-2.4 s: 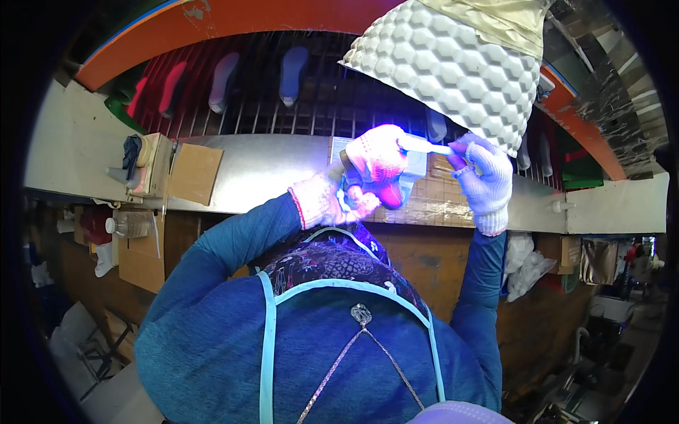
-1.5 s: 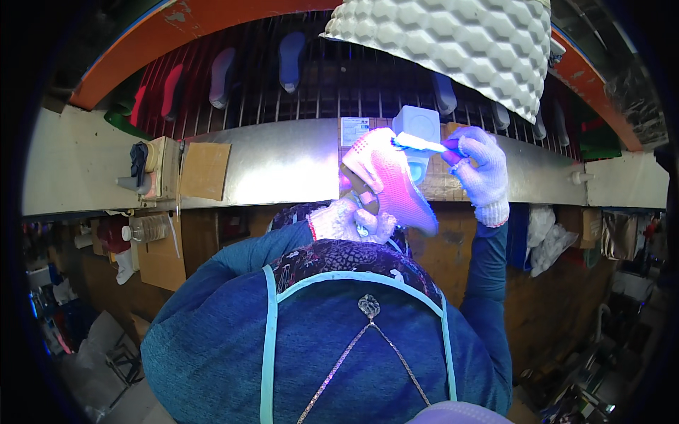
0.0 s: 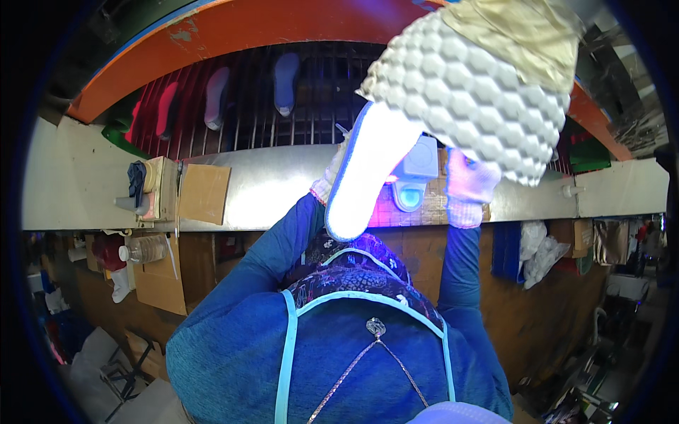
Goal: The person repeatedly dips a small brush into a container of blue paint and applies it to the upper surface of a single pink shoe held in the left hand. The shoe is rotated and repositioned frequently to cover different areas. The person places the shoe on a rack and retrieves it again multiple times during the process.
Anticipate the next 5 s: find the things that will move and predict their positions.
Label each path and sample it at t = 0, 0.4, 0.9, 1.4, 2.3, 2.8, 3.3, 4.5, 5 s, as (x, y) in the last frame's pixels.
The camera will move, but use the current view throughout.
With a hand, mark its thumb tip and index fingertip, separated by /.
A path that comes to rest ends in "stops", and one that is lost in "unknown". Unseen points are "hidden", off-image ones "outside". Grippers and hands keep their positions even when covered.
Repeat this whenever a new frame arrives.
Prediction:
small brush with pink handle: hidden (385, 196) (417, 94) (433, 136) (454, 99) (463, 84) (456, 177) (437, 213) (462, 219)
pinkish gray knit shoe: (369, 170) (356, 130) (368, 133) (362, 110) (368, 84) stops
pinkish gray knit shoe: (421, 76) (421, 76) (421, 76) (421, 76) (440, 101) (434, 97) (390, 192) (378, 207) (439, 213)
left hand: (352, 134)/(385, 145) (336, 114)/(369, 122) (345, 114)/(375, 121) (349, 108)/(364, 106) (331, 154)/(346, 161) (328, 130)/(333, 128) (365, 200)/(375, 194) (365, 187)/(366, 170) (412, 195)/(434, 190)
right hand: (452, 141)/(456, 140) (405, 202)/(409, 200) (429, 114)/(435, 110) (444, 154)/(446, 149) (440, 122)/(450, 117) (455, 95)/(453, 98) (448, 197)/(442, 187) (445, 223)/(444, 220) (465, 233)/(465, 219)

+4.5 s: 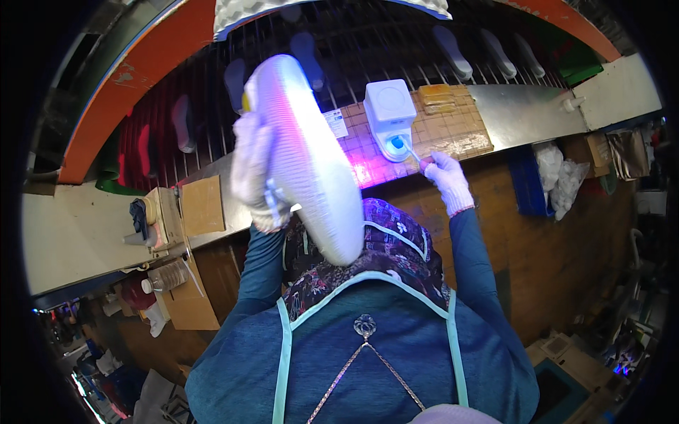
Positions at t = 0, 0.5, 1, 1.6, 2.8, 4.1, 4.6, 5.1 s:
small brush with pink handle: (413, 155) (404, 140) (393, 78) (393, 81) (384, 102) (390, 131) (366, 93) (385, 118)
pinkish gray knit shoe: (306, 157) (349, 136) (339, 139) (331, 133) (319, 116) (316, 101) (302, 98) (305, 87)
left hand: (283, 143)/(270, 126) (336, 134)/(345, 118) (328, 151)/(340, 136) (318, 140)/(328, 124) (296, 97)/(301, 69) (287, 101)/(285, 79) (278, 100)/(279, 76) (275, 89)/(274, 64)
right hand: (424, 163)/(423, 160) (413, 153)/(408, 139) (402, 98)/(398, 84) (416, 94)/(407, 81) (419, 111)/(399, 94) (401, 148)/(399, 139) (385, 111)/(382, 100) (397, 134)/(395, 124)

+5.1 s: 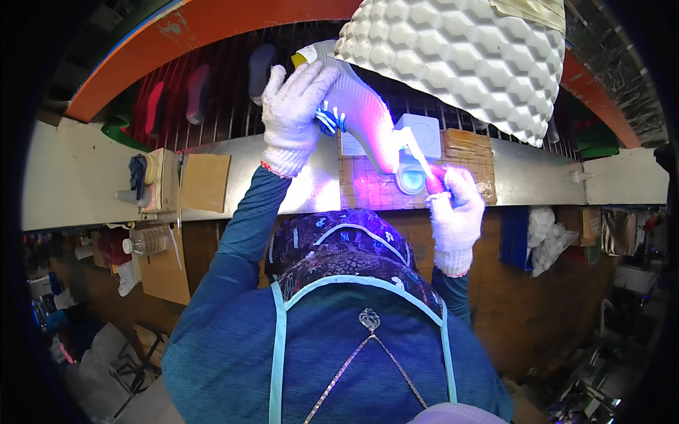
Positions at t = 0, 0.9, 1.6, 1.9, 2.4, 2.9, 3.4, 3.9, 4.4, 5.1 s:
small brush with pink handle: (421, 161) (450, 124) (452, 126) (455, 124) (435, 190) (422, 185) (433, 173) (440, 153) (446, 104) (445, 137)
pinkish gray knit shoe: (355, 106) (399, 122) (401, 147) (401, 149) (362, 154) (300, 169) (366, 167) (389, 166) (383, 164) (385, 161)
left hand: (324, 96)/(333, 72) (371, 173)/(365, 135) (382, 196)/(382, 159) (378, 198)/(370, 164) (349, 173)/(349, 141) (286, 171)/(333, 153) (341, 133)/(346, 120) (376, 164)/(365, 120) (372, 175)/(362, 126) (374, 152)/(369, 110)
right hand: (427, 180)/(428, 170) (450, 145)/(454, 139) (458, 149)/(464, 146) (462, 146)/(468, 136) (439, 204)/(438, 201) (431, 198)/(434, 194) (441, 191)/(442, 184) (444, 175)/(453, 166) (458, 126)/(462, 113) (453, 155)/(459, 144)

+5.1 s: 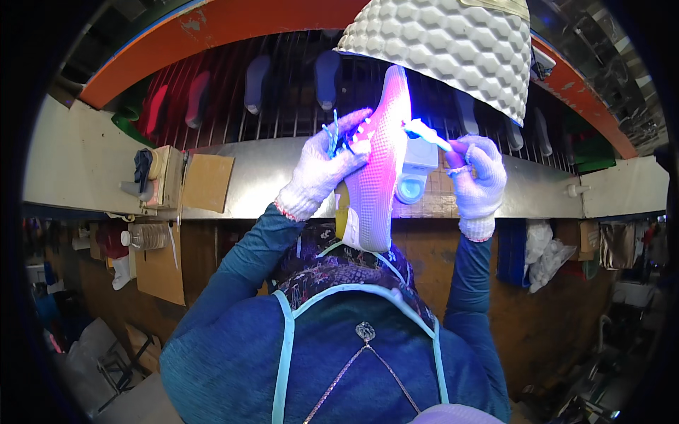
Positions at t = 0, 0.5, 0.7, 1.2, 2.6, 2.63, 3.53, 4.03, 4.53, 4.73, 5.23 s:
small brush with pink handle: (437, 140) (430, 151) (427, 155) (431, 173) (421, 172) (422, 172) (450, 155) (452, 142) (429, 138) (426, 141) (426, 178)
pinkish gray knit shoe: (380, 161) (382, 151) (381, 146) (385, 142) (366, 139) (366, 138) (384, 132) (390, 151) (386, 188) (384, 189) (391, 200)
left hand: (369, 151)/(366, 114) (369, 117)/(366, 95) (369, 106)/(366, 89) (369, 95)/(372, 88) (348, 120)/(337, 104) (348, 119)/(337, 103) (362, 111)/(373, 120) (375, 152)/(384, 176) (374, 194)/(390, 211) (372, 196)/(387, 215) (373, 207)/(390, 219)
right hand: (445, 157)/(451, 146) (439, 166)/(446, 157) (437, 170)/(442, 160) (436, 178)/(442, 170) (433, 184)/(434, 178) (433, 184)/(435, 179) (464, 170)/(470, 158) (467, 154)/(470, 141) (455, 150)/(457, 142) (448, 157)/(450, 149) (436, 189)/(439, 181)

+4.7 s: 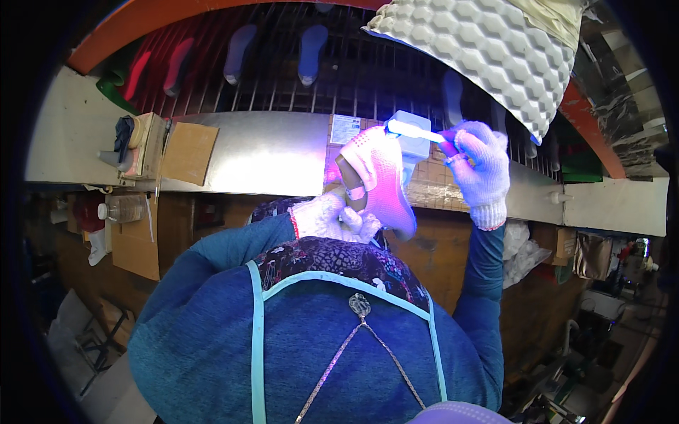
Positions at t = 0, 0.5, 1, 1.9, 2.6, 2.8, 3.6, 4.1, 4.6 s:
small brush with pink handle: (425, 134) (419, 170) (440, 169) (426, 163) (448, 176) (461, 127) (479, 105) (450, 187) (412, 185)
pinkish gray knit shoe: (379, 178) (403, 193) (439, 160) (409, 87) (393, 67) (394, 62) stops
pinkish gray knit shoe: (453, 98) (453, 98) (453, 98) (453, 98) (453, 98) (453, 98) (480, 96) (403, 170) (220, 115)
left hand: (361, 182)/(374, 203) (362, 193)/(378, 207) (376, 162)/(383, 171) (347, 98)/(355, 102) (353, 88)/(362, 91) (339, 94)/(354, 105) (322, 96)/(332, 104) (362, 166)/(371, 158) (264, 130)/(239, 82)
right hand: (446, 153)/(449, 146) (428, 182)/(432, 175) (446, 191)/(450, 191) (429, 179)/(433, 179) (446, 189)/(444, 189) (457, 134)/(453, 139) (463, 115)/(466, 122) (436, 197)/(437, 192) (419, 197)/(423, 194)

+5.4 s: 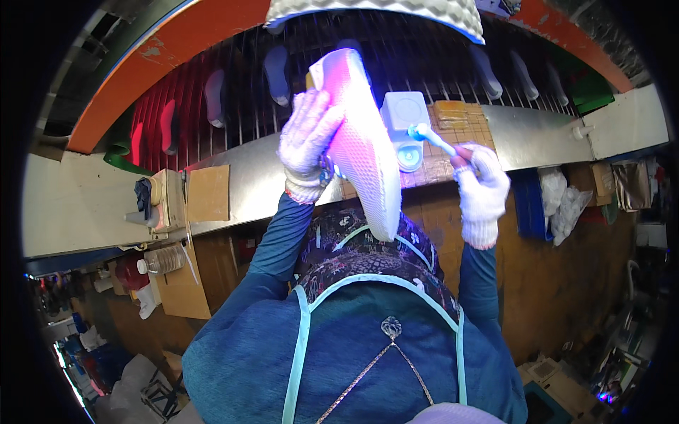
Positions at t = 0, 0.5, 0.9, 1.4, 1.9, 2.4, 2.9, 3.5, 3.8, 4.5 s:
small brush with pink handle: (442, 144) (411, 133) (416, 78) (422, 89) (419, 93) (417, 108) (408, 137) (421, 144) (415, 135) (418, 127)
pinkish gray knit shoe: (361, 143) (367, 154) (364, 146) (369, 134) (364, 120) (357, 108) (359, 113) (356, 106) (351, 105) (348, 97)
left hand: (338, 125)/(341, 110) (352, 143)/(360, 128) (351, 145)/(359, 127) (353, 123)/(364, 107) (345, 99)/(359, 79) (333, 84)/(344, 59) (325, 82)/(330, 67) (321, 88)/(319, 75) (319, 99)/(325, 76) (319, 92)/(323, 65)
right hand: (451, 161)/(454, 154) (418, 150)/(419, 143) (431, 101)/(431, 89) (437, 104)/(441, 94) (439, 105)/(443, 96) (428, 117)/(430, 109) (416, 132)/(420, 124) (426, 159)/(425, 156) (425, 152)/(426, 147) (428, 144)/(433, 137)

